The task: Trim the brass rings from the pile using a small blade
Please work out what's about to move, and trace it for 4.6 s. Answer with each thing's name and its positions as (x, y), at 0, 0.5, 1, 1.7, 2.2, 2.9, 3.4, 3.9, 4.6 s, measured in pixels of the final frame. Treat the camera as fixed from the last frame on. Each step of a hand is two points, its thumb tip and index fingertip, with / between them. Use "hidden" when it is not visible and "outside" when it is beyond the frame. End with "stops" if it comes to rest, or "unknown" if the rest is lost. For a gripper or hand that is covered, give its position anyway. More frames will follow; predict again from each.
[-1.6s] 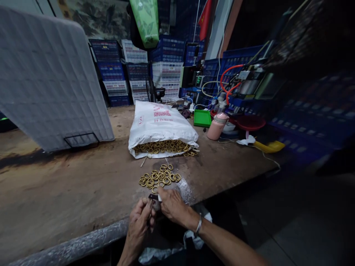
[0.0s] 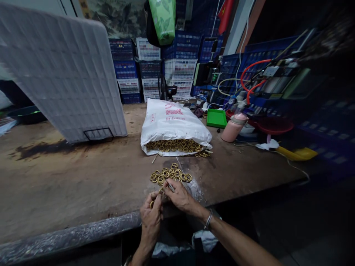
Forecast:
small blade with white-wrapped handle: (170, 187) (169, 189) (167, 196) (175, 170) (177, 160) (175, 197) (177, 199) (176, 200) (172, 207)
brass ring: (161, 192) (162, 196) (161, 196) (180, 233) hidden hidden hidden hidden hidden
brass ring: hidden hidden hidden hidden hidden (169, 198) (168, 206) (169, 208) (167, 205)
left hand: (162, 194)/(161, 194) (162, 195)/(162, 198) (162, 194)/(162, 199) (180, 231)/(178, 242) unknown
right hand: (164, 188)/(164, 192) (164, 191)/(165, 196) (170, 200)/(166, 199) (180, 175)/(177, 172) (178, 164)/(177, 163) (173, 200)/(170, 198) (170, 198)/(173, 206) (171, 201)/(173, 208) (178, 213)/(171, 209)

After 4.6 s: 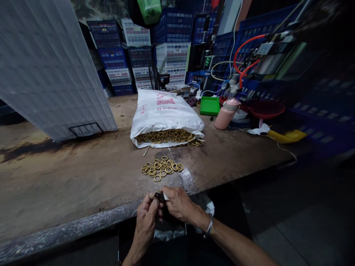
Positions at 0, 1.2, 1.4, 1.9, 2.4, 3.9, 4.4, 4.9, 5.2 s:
small blade with white-wrapped handle: (163, 197) (154, 181) (156, 180) (162, 191) (166, 190) (160, 199) (158, 199) (181, 165) (179, 168)
brass ring: (157, 196) (150, 206) hidden hidden hidden hidden hidden (155, 222) (155, 218)
brass ring: (158, 178) (158, 176) (157, 180) (155, 194) (158, 196) (154, 199) (152, 202) (157, 206) (157, 208)
left hand: (158, 198)/(159, 201) (151, 202)/(152, 202) (148, 200)/(147, 201) (155, 195)/(155, 200) (158, 197)/(160, 203) (153, 199)/(154, 204) (155, 204)/(154, 210) (161, 203)/(159, 201) (158, 198)/(158, 200)
right hand: (169, 202)/(162, 199) (160, 185)/(157, 177) (161, 184)/(159, 176) (157, 194)/(157, 193) (160, 191)/(162, 196) (168, 205)/(160, 199) (168, 202)/(162, 196) (182, 167)/(180, 164) (183, 172)/(178, 169)

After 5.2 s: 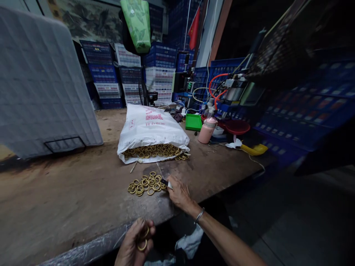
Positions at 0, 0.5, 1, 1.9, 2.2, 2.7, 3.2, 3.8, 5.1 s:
small blade with white-wrapped handle: (167, 183) (152, 206) (152, 205) (148, 216) (148, 216) (158, 195) (153, 200) (151, 208) (146, 218)
brass ring: (165, 187) (144, 210) (141, 211) (140, 214) (139, 216) (140, 221) hidden hidden hidden
brass ring: hidden hidden (154, 197) (154, 197) (154, 197) (155, 197) (149, 204) (140, 216) (139, 215)
left hand: (146, 219)/(146, 222) (142, 210)/(143, 219) (142, 212)/(145, 217) (141, 215)/(141, 219) (141, 216)/(140, 223) (138, 217)/(141, 223) (136, 217)/(137, 221) (142, 215)/(143, 220) (140, 216)/(139, 222)
right hand: (171, 188)/(167, 185) (145, 208)/(146, 211) (144, 209)/(145, 214) (155, 221)/(146, 222) (154, 223)/(146, 224) (159, 199)/(158, 195) (158, 204)/(153, 200) (143, 210)/(146, 216) (154, 223)/(145, 220)

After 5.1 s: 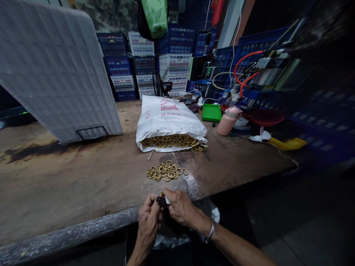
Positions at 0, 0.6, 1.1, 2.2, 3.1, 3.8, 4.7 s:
small blade with white-wrapped handle: (165, 200) (186, 170) (184, 170) (170, 181) (165, 188) (182, 168) (170, 179)
brass ring: (160, 196) (163, 206) hidden hidden hidden hidden hidden
brass ring: hidden hidden (180, 172) (162, 185) (159, 185) (157, 187) hidden
brass ring: hidden hidden hidden (180, 171) (180, 171) (180, 171) (161, 182)
left hand: (160, 197)/(158, 202) (163, 197)/(164, 203) (168, 190)/(168, 196) (161, 185)/(162, 191) (159, 185)/(158, 190) (156, 186)/(160, 193) (160, 185)/(161, 186)
right hand: (172, 206)/(163, 202) (188, 172)/(188, 169) (189, 175)/(185, 171) (164, 180)/(167, 187) (170, 192)/(163, 191) (184, 172)/(181, 170) (163, 182)/(164, 183)

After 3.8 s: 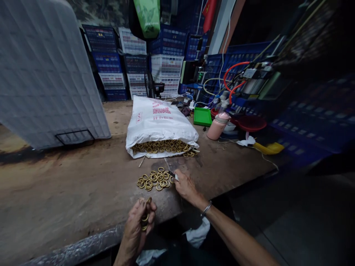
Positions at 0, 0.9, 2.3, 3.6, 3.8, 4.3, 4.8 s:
small blade with white-wrapped handle: (174, 176) (161, 190) (157, 201) (163, 191) (158, 197) (160, 190) (159, 195)
brass ring: (172, 180) (152, 196) (152, 203) hidden hidden hidden hidden
brass ring: hidden hidden hidden (157, 196) (152, 200) stops
left hand: (147, 201)/(151, 208) (151, 198)/(153, 198) (154, 203)/(151, 208) (149, 197)/(150, 198) (150, 199)/(151, 206) (151, 201)/(152, 204) (150, 201)/(150, 208)
right hand: (176, 180)/(173, 178) (154, 193)/(155, 195) (163, 207)/(155, 203) (161, 194)/(157, 192) (153, 201)/(152, 201) (154, 194)/(154, 199) (153, 195)/(153, 202)

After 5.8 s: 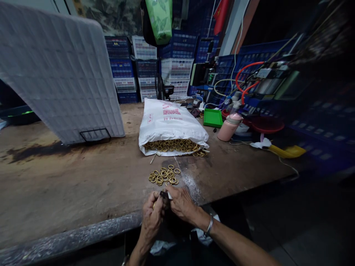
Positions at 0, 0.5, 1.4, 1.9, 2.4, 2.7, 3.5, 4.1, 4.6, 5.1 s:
small blade with white-wrapped handle: (167, 195) (169, 197) (172, 189) (178, 168) (185, 177) (185, 197) (187, 195) (181, 201) (178, 198) (174, 163)
brass ring: (162, 194) (164, 194) (171, 206) hidden hidden hidden hidden hidden hidden hidden
brass ring: hidden hidden hidden hidden (179, 181) (178, 202) (180, 199) (179, 198) (179, 203) (176, 208)
left hand: (163, 195)/(163, 203) (166, 195)/(164, 200) (171, 208)/(171, 218) (175, 220)/(175, 228) unknown
right hand: (174, 200)/(166, 195) (178, 204)/(168, 198) (179, 194)/(174, 191) (178, 171)/(179, 168) (183, 180)/(181, 179) (182, 200)/(180, 199) (181, 194)/(183, 202) (186, 207)/(179, 204) (186, 202)/(180, 198) (175, 167)/(175, 165)

